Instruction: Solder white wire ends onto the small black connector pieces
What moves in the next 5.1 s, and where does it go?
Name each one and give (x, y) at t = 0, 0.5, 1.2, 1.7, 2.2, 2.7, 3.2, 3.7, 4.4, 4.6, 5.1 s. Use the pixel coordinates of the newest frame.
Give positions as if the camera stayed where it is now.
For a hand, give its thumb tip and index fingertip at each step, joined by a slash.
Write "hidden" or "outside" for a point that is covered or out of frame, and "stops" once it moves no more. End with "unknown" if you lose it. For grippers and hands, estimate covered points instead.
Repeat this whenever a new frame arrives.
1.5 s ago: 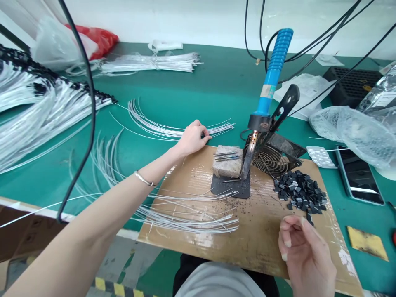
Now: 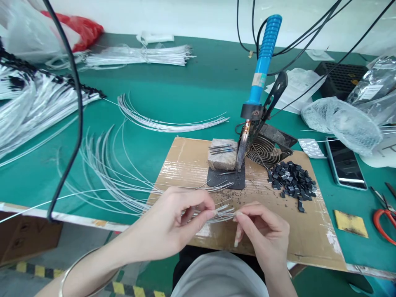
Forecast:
small bunch of white wires: (147, 181) (150, 179) (151, 188) stops
left hand: (213, 210)/(209, 226) (214, 208)/(219, 215) (227, 200)/(221, 210) (227, 201)/(222, 214) (226, 204)/(221, 218) (227, 203)/(224, 214) (226, 201)/(223, 213) (227, 201)/(226, 213) (227, 202)/(226, 212) (225, 199)/(225, 209) (226, 203)/(226, 212)
right hand: (237, 214)/(236, 221) (233, 215)/(232, 228) (238, 202)/(231, 201) (235, 203)/(230, 205) (235, 206)/(231, 212) (237, 205)/(231, 208) (237, 205)/(231, 208) (239, 204)/(232, 210) (241, 203)/(233, 203) (238, 204)/(232, 204) (236, 206)/(232, 208)

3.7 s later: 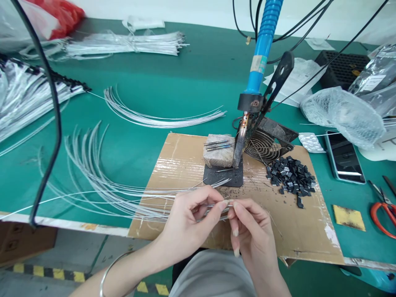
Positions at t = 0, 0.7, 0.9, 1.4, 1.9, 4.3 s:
small bunch of white wires: (139, 191) (139, 192) (140, 192) (141, 191) (140, 192) (161, 194)
left hand: (224, 201)/(224, 213) (224, 202)/(223, 212) (223, 199)/(222, 209) (223, 203)/(224, 213) (223, 206)/(223, 218) (212, 212)/(200, 222)
right hand: (237, 204)/(230, 210) (240, 203)/(231, 203) (235, 204)/(229, 204) (234, 206)/(230, 208) (236, 207)/(233, 212) (241, 267)/(228, 264)

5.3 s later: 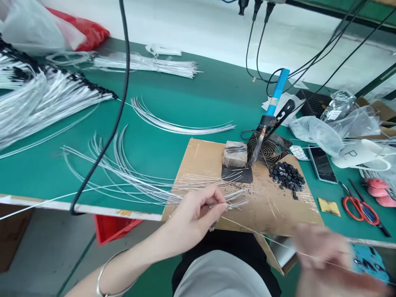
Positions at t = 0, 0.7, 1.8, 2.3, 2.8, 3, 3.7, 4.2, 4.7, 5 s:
small bunch of white wires: (142, 183) (174, 170) hidden hidden (197, 165) (192, 164) (197, 165) (191, 164) stops
thin silver solder wire: (282, 244) hidden hidden hidden hidden (334, 214) (303, 208) (302, 204) (289, 196) (287, 190)
small black connector piece: hidden hidden hidden hidden hidden hidden (274, 186) (276, 187) (269, 185) (265, 183)
left hand: (227, 203)/(221, 214) (245, 187)/(239, 197) unknown
right hand: (368, 287)/(282, 254) (298, 198)/(263, 213) (278, 168)/(271, 162) (291, 177)/(287, 163) (310, 174)/(293, 170) (330, 190)/(299, 194) (277, 187)/(275, 186) (277, 183)/(277, 183) (268, 183)/(267, 182) (266, 180)/(265, 177)

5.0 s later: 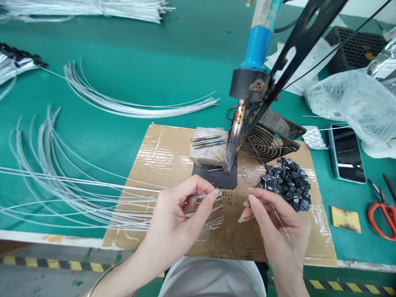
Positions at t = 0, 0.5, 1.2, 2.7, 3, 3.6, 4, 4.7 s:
small bunch of white wires: (105, 186) (105, 184) (105, 182) (107, 174) (108, 171) (111, 168) stops
thin silver solder wire: (282, 225) (262, 228) (261, 228) (260, 231) (258, 225) stops
small black connector piece: (247, 204) (224, 198) (223, 199) (224, 182) stops
left hand: (212, 193)/(213, 204) (217, 196)/(218, 208) (220, 197)/(221, 210) (216, 180)/(216, 189) (218, 176)/(219, 184) stops
right hand: (251, 197)/(248, 194) (231, 197)/(227, 194) (229, 198)/(224, 196) (234, 199)/(237, 210) (232, 194)/(235, 207) (234, 191)/(236, 203) stops

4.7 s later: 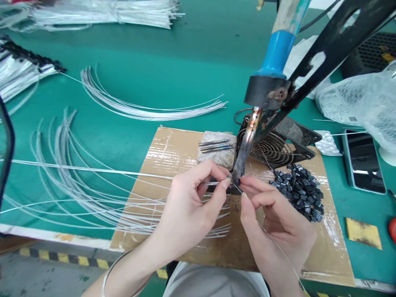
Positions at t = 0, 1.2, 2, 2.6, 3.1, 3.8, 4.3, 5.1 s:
thin silver solder wire: (272, 238) (266, 237) (264, 238) (264, 238) (260, 239) (263, 238) (267, 244) (269, 239)
right hand: (242, 199)/(244, 212) (241, 201)/(242, 212) (240, 201)/(241, 212) (241, 201)/(241, 213) (244, 197)/(241, 208) (245, 197)/(245, 206) (250, 200)/(245, 189) (244, 206)/(247, 219)

